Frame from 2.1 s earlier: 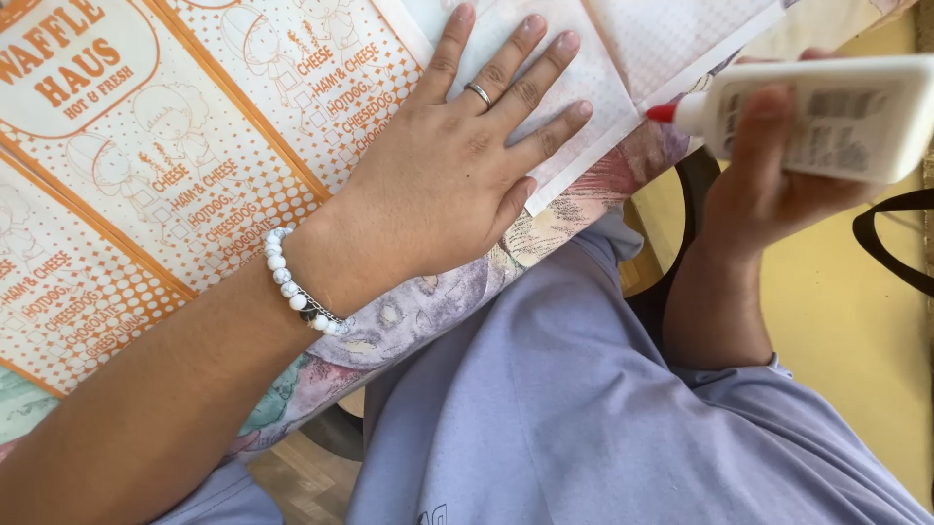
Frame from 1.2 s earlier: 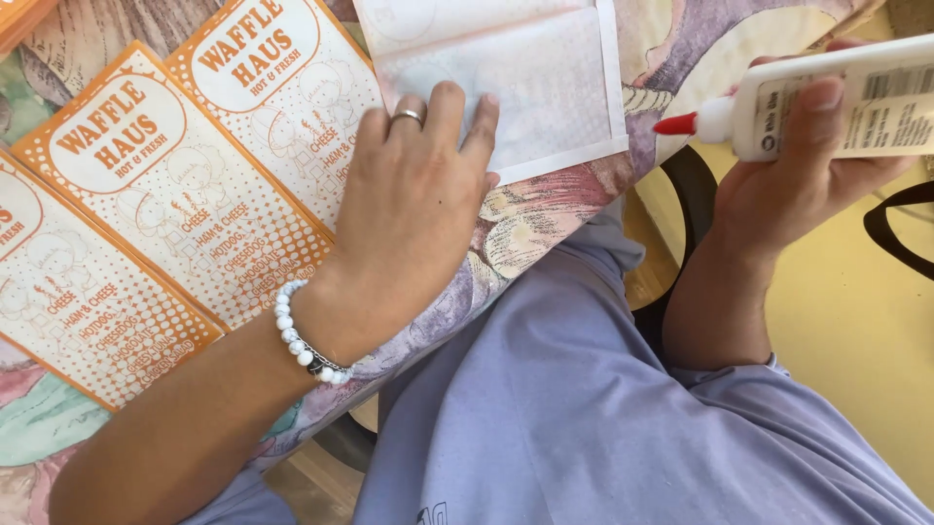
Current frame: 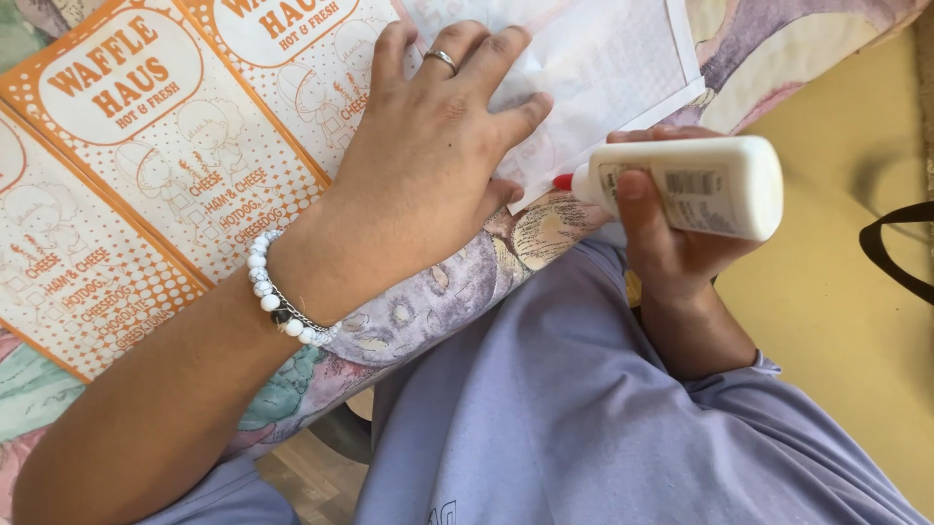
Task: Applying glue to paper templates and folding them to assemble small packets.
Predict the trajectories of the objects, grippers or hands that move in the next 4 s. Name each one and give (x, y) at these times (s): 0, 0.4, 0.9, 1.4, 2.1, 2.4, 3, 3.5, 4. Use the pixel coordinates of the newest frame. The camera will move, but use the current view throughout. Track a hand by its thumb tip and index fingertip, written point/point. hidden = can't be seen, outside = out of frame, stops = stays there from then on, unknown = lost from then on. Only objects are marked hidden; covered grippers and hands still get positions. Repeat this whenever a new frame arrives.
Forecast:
white glue bottle with red tip: (682, 184) (659, 195) (650, 202) (697, 182) (828, 105) (766, 152) (856, 108) (850, 120) (844, 110)
right hand: (630, 170)/(665, 138) (610, 180)/(653, 142) (604, 192)/(641, 153) (648, 161)/(681, 138) (814, 77)/(892, 80) (722, 133)/(815, 122) (834, 92)/(917, 102) (828, 104)/(918, 118) (799, 95)/(891, 105)

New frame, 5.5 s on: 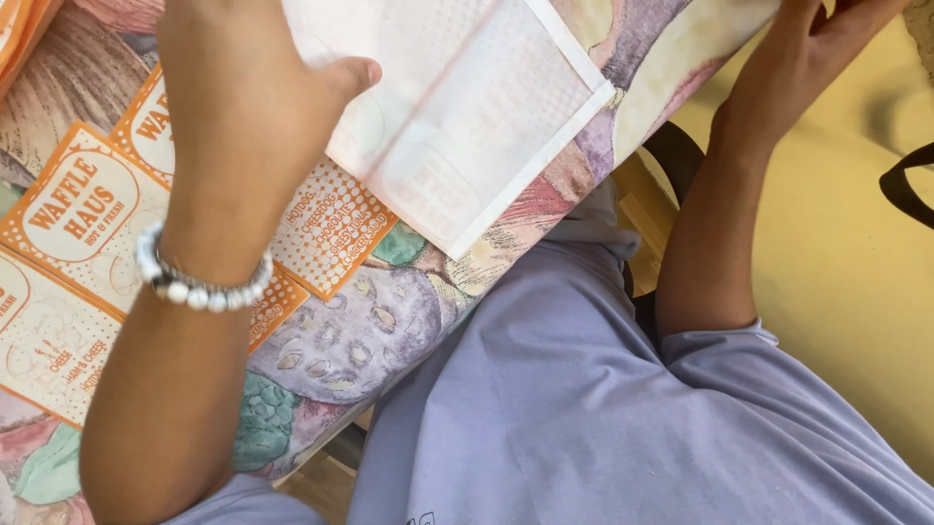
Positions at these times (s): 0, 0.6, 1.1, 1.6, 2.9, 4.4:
orange and white Waffle Haus paper template: (438, 95) (539, 146) (583, 135) (501, 214) (418, 303) (424, 187)
left hand: (379, 67)/outside (516, 86)/(494, 14) (596, 151)/(548, 135) (433, 212)/(401, 169) (393, 327)/(377, 326) (289, 202)/(278, 189)
right hand: outside (824, 59)/outside (696, 168)/(853, 30) (590, 191)/outside (455, 322)/(465, 269) (529, 103)/outside

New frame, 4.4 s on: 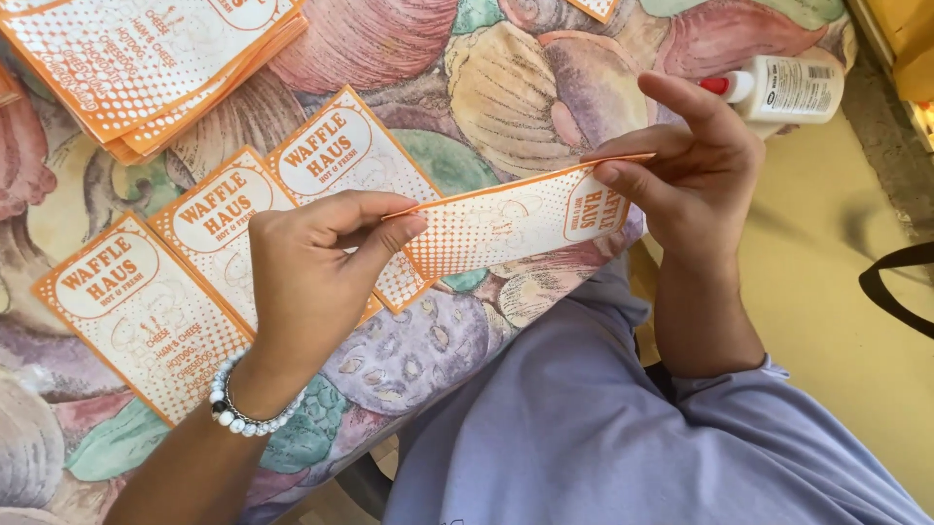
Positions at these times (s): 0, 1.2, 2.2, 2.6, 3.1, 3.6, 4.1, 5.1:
orange and white Waffle Haus paper template: (518, 222) (541, 234) (504, 217) (514, 208) (536, 237) (593, 236) (591, 235) (587, 248)
left hand: (421, 219)/(413, 209) (440, 240)/(433, 235) (426, 222)/(421, 229) (419, 218)/(415, 210) (427, 228)/(418, 230) (562, 329)/(561, 262) (558, 340)/(560, 258) (574, 361)/(572, 289)
right hand: (599, 172)/(647, 79) (646, 165)/(691, 87) (724, 88)/(710, 103) (620, 169)/(660, 46) (640, 152)/(718, 56) (629, 143)/(639, 124) (609, 271)/(592, 190) (617, 302)/(598, 268)

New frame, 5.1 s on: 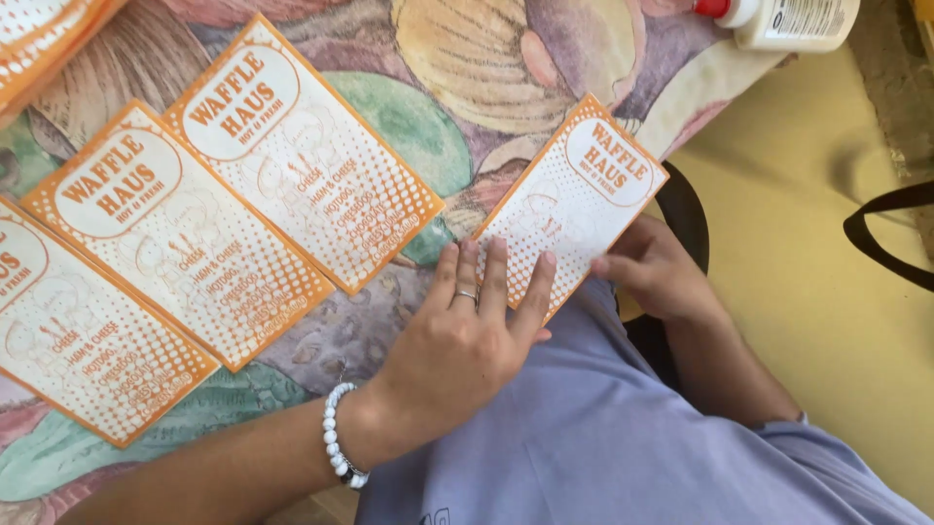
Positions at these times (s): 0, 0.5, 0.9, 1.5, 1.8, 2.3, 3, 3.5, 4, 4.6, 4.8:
white glue bottle with red tip: (791, 19) (791, 19) (791, 19) (791, 19) (791, 19) (791, 19) (791, 19) (798, 31) (831, 48) (669, 181) (573, 249)
orange and white Waffle Haus paper template: (304, 157) (304, 157) (304, 157) (428, 87) (433, 119) (452, 65) (494, 100) (482, 103) (482, 112) (494, 109) (501, 110)
left hand: (554, 338)/(550, 262) (421, 267)/(401, 204) (406, 241)/(412, 198) (451, 198)/(421, 139) (435, 192)/(402, 120) (329, 159)/(137, 47) (449, 223)/(449, 160) (474, 239)/(475, 177) (470, 228)/(486, 180) (514, 223)/(539, 138) (510, 230)/(544, 156)

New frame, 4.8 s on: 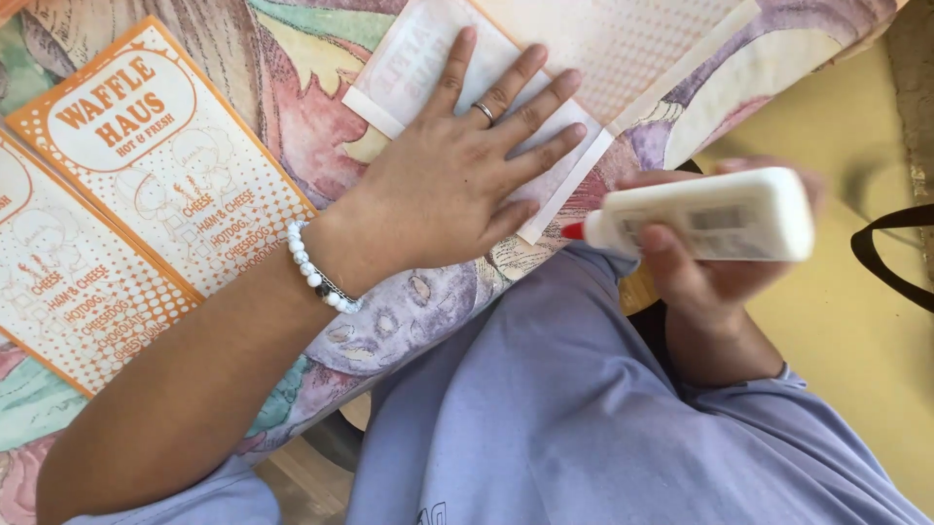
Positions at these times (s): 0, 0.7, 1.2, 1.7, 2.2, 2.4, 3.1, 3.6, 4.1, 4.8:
white glue bottle with red tip: (700, 216) (629, 213) (636, 206) (644, 198) (713, 144) (609, 219) (699, 118) (696, 127) (811, 104) (789, 178)
orange and white Waffle Haus paper template: (547, 76) (538, 78) (536, 77) (536, 81) (535, 83) (531, 85) (536, 83) (534, 83) (451, 93) (508, 70)
left hand: (540, 207)/(585, 132) (531, 225)/(578, 137) (518, 226)/(579, 135) (518, 227)/(578, 134) (518, 225)/(579, 134) (527, 228)/(578, 133) (522, 227)/(583, 132) (522, 230)/(582, 134) (474, 182)/(531, 120) (523, 182)/(517, 126)
right hand: (650, 222)/(740, 178) (627, 201)/(722, 167) (637, 196)/(746, 163) (654, 186)/(782, 155) (726, 135)/(854, 126) (612, 214)/(705, 182) (714, 111)/(815, 89) (717, 118)/(820, 86) (885, 77)/(849, 68) (640, 166)/(724, 114)

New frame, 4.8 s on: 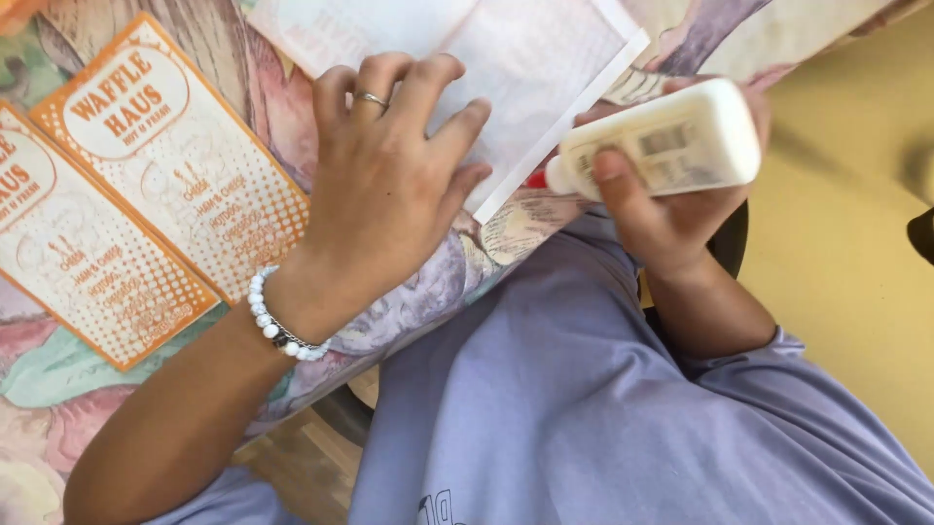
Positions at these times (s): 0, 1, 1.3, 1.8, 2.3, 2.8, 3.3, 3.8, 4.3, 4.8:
white glue bottle with red tip: (652, 146) (649, 157) (618, 195) (625, 195) (663, 147) (744, 73) (788, 36) (798, 26) outside outside
orange and white Waffle Haus paper template: (474, 51) (458, 81) (462, 80) (460, 81) (450, 77) (445, 64) (442, 59) (445, 57) (435, 50) (439, 57)
left hand: (494, 166)/(485, 109) (475, 204)/(466, 118) (474, 202)/(465, 115) (474, 204)/(463, 114) (475, 206)/(468, 117) (478, 208)/(470, 118) (477, 209)/(469, 118) (477, 208)/(472, 117) (390, 84)/outside (361, 62)/outside
right hand: (613, 147)/(699, 87) (595, 156)/(681, 110) (563, 187)/(654, 147) (573, 173)/(670, 138) (615, 130)/(727, 78) (703, 61)/(846, 18) (753, 20)/(876, 2) (778, 0)/outside outside outside

